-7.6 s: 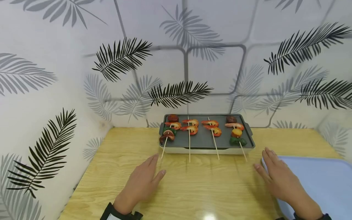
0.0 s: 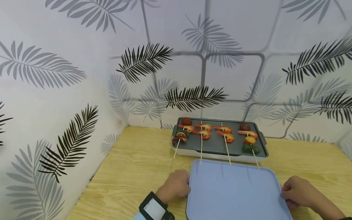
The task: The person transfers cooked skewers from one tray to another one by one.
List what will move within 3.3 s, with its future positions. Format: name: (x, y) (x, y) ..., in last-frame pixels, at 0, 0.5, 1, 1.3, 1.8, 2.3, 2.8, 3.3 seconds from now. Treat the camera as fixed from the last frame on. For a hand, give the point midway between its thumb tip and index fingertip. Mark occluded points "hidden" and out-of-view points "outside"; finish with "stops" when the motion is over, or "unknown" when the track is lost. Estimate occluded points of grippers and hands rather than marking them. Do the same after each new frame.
light blue plastic tray: (238, 192) (225, 191) (223, 191) stops
left hand: (184, 184) (177, 181) stops
right hand: (275, 190) (264, 188) (261, 180) (263, 156) (252, 153) (245, 155) (245, 156) (249, 160)

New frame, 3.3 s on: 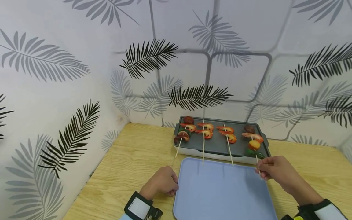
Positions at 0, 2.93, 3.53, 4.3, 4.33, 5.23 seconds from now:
mixed skewer with corn: (254, 145) hidden (258, 193) stops

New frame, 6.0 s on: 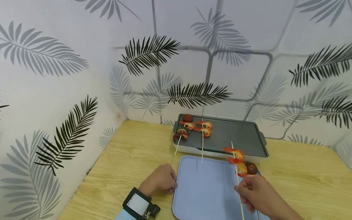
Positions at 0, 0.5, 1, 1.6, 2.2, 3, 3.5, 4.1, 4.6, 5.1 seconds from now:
two-shrimp skewer: (237, 172) (235, 184) (236, 187) (232, 186) stops
left hand: (177, 180) (177, 180) (177, 180) (178, 180) (178, 180) (177, 179) (189, 157) (204, 151) stops
right hand: (233, 184) (233, 199) (233, 200) (230, 199) (230, 194) (260, 187) stops

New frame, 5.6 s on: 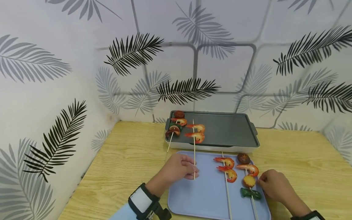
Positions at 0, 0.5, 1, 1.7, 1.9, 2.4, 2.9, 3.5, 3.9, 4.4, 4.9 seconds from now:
two-shrimp skewer: (194, 141) (204, 168) (206, 175) (206, 174) stops
left hand: (196, 162) (202, 196) (205, 203) (205, 198) (204, 198) (202, 198) (203, 198) (181, 165) (169, 140) (174, 141) (176, 141)

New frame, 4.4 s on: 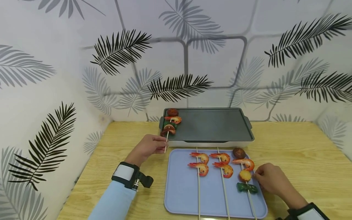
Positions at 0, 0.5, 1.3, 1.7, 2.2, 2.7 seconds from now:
mixed skewer with sausage: (169, 128) (170, 128) (169, 138) (173, 156) (177, 175) (176, 174)
left hand: (169, 140) (171, 140) (169, 153) (175, 173) (179, 192) (179, 190)

